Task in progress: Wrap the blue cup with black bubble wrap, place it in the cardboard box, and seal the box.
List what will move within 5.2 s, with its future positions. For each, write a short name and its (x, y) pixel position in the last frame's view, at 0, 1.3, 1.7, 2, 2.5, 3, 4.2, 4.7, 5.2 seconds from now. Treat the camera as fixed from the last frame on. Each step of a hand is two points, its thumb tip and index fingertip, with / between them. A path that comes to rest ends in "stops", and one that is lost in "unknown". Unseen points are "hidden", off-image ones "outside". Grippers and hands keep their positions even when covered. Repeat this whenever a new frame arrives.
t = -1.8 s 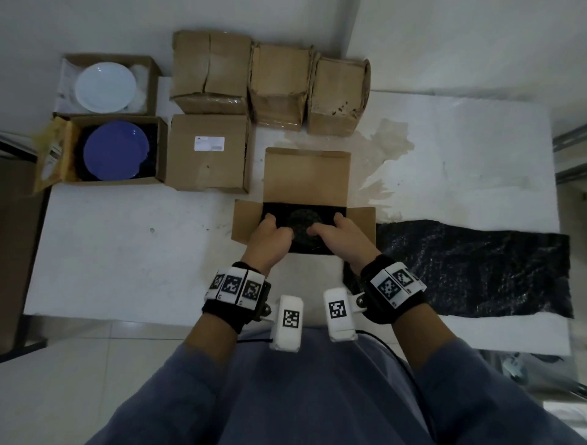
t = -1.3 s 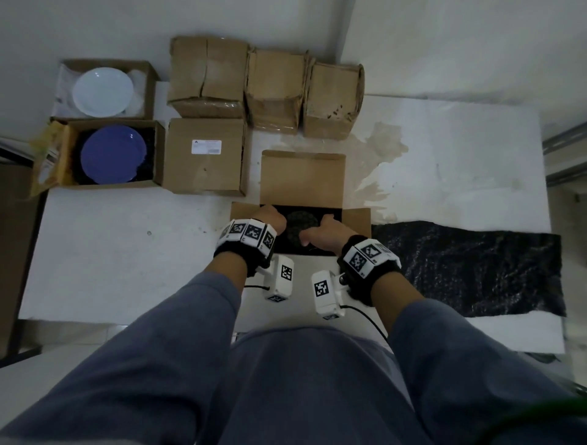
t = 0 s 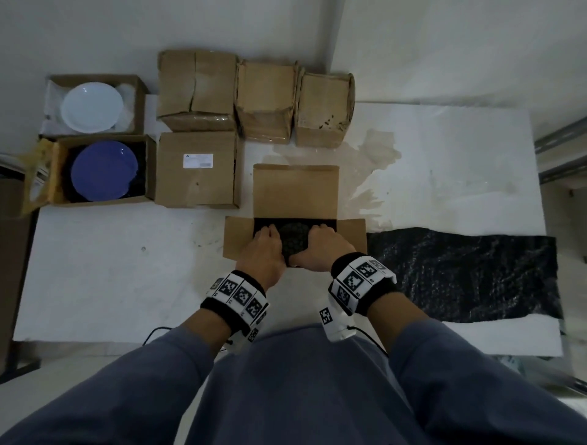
small brown cardboard box: (295, 220) (295, 227) (295, 225) (295, 224) (297, 224) (297, 243) (296, 236) (291, 239) (290, 239)
left hand: (281, 253)/(273, 223) (229, 254)/(212, 232) (265, 271)/(272, 248) (256, 245)/(270, 246) (261, 235)/(252, 197) (265, 259)/(263, 244) (281, 254)/(285, 227) (287, 237)/(285, 214) (277, 231)/(284, 211)
right hand: (289, 257)/(313, 236) (352, 251)/(366, 229) (321, 267)/(321, 245) (324, 249)/(320, 240) (324, 243)/(346, 208) (323, 260)/(329, 231) (305, 245)/(311, 225) (295, 234)/(301, 214) (285, 270)/(295, 217)

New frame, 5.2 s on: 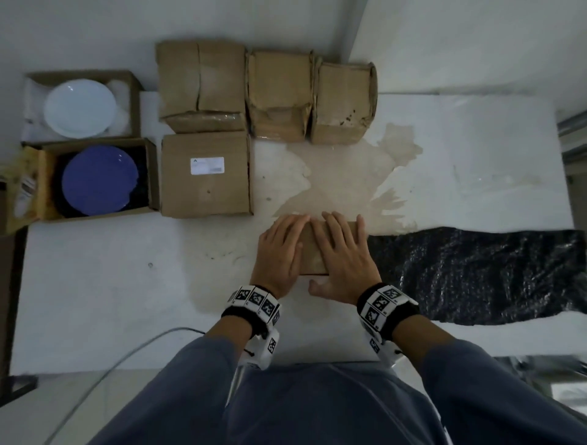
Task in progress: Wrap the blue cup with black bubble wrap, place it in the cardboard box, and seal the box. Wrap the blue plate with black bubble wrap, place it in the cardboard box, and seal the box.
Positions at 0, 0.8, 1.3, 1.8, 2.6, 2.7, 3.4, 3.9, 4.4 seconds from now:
small brown cardboard box: (313, 248) (305, 154) (307, 160) stops
black bubble wrap sheet: (477, 275) (477, 275) (477, 275) (477, 275) (477, 275) (477, 275) (492, 269) (533, 261) (448, 234)
cardboard box with yellow printed lid: (92, 180) (92, 180) hidden hidden hidden hidden (304, 261) (292, 261) (292, 261)
blue plate: (99, 180) (99, 180) (99, 180) hidden hidden hidden (372, 292) (399, 323) (399, 323)
left hand: (300, 241)/(306, 218) (202, 317)/(204, 306) unknown
right hand: (309, 282)/(317, 224) (309, 188)/(288, 162) unknown

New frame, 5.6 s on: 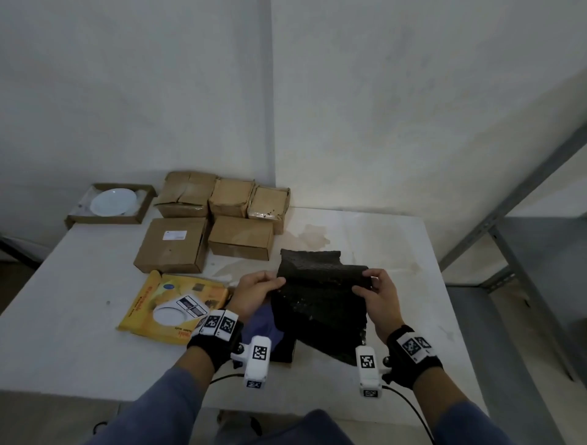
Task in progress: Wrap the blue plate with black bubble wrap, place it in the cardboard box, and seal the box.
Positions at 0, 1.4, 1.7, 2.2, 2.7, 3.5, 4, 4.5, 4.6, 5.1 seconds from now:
black bubble wrap sheet: (319, 303) (298, 246) (268, 284) (242, 305) (241, 299) stops
left hand: (283, 282)/(280, 285) (278, 237)/(277, 227) (234, 265)/(241, 268) (210, 311)/(208, 284) (225, 300)/(221, 276) (219, 308)/(222, 283) (223, 339)/(244, 304) (222, 341)/(244, 297) stops
right hand: (355, 289)/(361, 278) (322, 232)/(324, 235) (295, 265)/(300, 260) (274, 293)/(281, 276) (289, 303)/(315, 292) (298, 322)/(315, 303) (274, 348)/(277, 310) (275, 352)/(285, 310) (273, 351)/(285, 307) (270, 352)/(279, 310)

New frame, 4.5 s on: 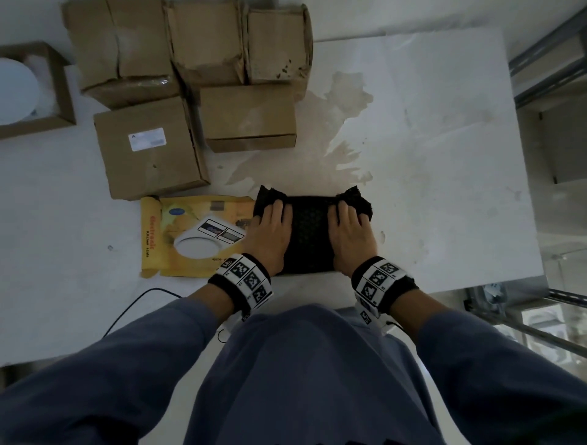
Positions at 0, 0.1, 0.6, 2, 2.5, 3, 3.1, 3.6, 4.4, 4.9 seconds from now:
left hand: (276, 262)/(284, 207) (279, 262)/(284, 206) (275, 261)/(290, 207) (282, 251)/(286, 201) (280, 255)/(285, 204) (297, 242)/(274, 203) (290, 237)/(270, 204) (277, 228)/(275, 218) (289, 232)/(268, 207) (286, 249)/(274, 228)
right hand: (338, 259)/(338, 211) (336, 258)/(337, 207) (334, 261)/(331, 213) (306, 237)/(337, 205) (299, 227)/(345, 203) (310, 222)/(336, 212) (308, 222)/(341, 209) (302, 222)/(345, 203) (298, 229)/(343, 206) (306, 240)/(337, 217)

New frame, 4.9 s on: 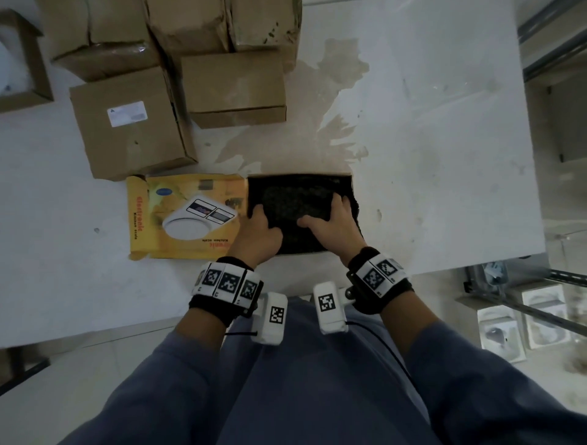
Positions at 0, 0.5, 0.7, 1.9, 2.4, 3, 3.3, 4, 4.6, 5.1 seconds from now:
left hand: (277, 229)/(265, 208) (263, 253)/(276, 218) (270, 247)/(280, 204) (288, 255)/(295, 213) (284, 251)/(298, 215) (263, 242)/(286, 203) (267, 246)/(284, 200) (262, 239)/(275, 180) (267, 230)/(273, 180) (275, 236)/(283, 180)
right hand: (298, 218)/(331, 195) (341, 233)/(332, 196) (342, 238)/(332, 192) (333, 249)/(337, 225) (335, 249)/(339, 220) (348, 233)/(335, 201) (350, 233)/(334, 193) (345, 227)/(340, 178) (340, 226)/(338, 177) (330, 224)/(326, 178)

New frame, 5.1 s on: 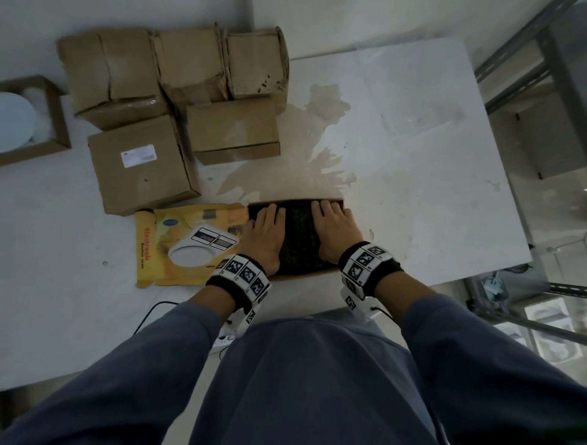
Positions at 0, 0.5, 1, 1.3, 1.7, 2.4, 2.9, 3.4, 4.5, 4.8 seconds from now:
left hand: (274, 259)/(279, 207) (275, 259)/(281, 203) (273, 262)/(282, 206) (274, 262)/(283, 205) (279, 253)/(281, 205) (279, 254)/(282, 206) (274, 261)/(280, 211) (278, 272)/(278, 233) (343, 255)/(288, 241) (344, 250)/(288, 241)
right hand: (325, 245)/(319, 203) (325, 248)/(317, 204) (320, 252)/(314, 202) (317, 254)/(314, 203) (310, 252)/(316, 209) (295, 241)/(309, 206) (334, 253)/(322, 206) (340, 242)/(325, 212) (366, 244)/(343, 225) (364, 250)/(352, 232)

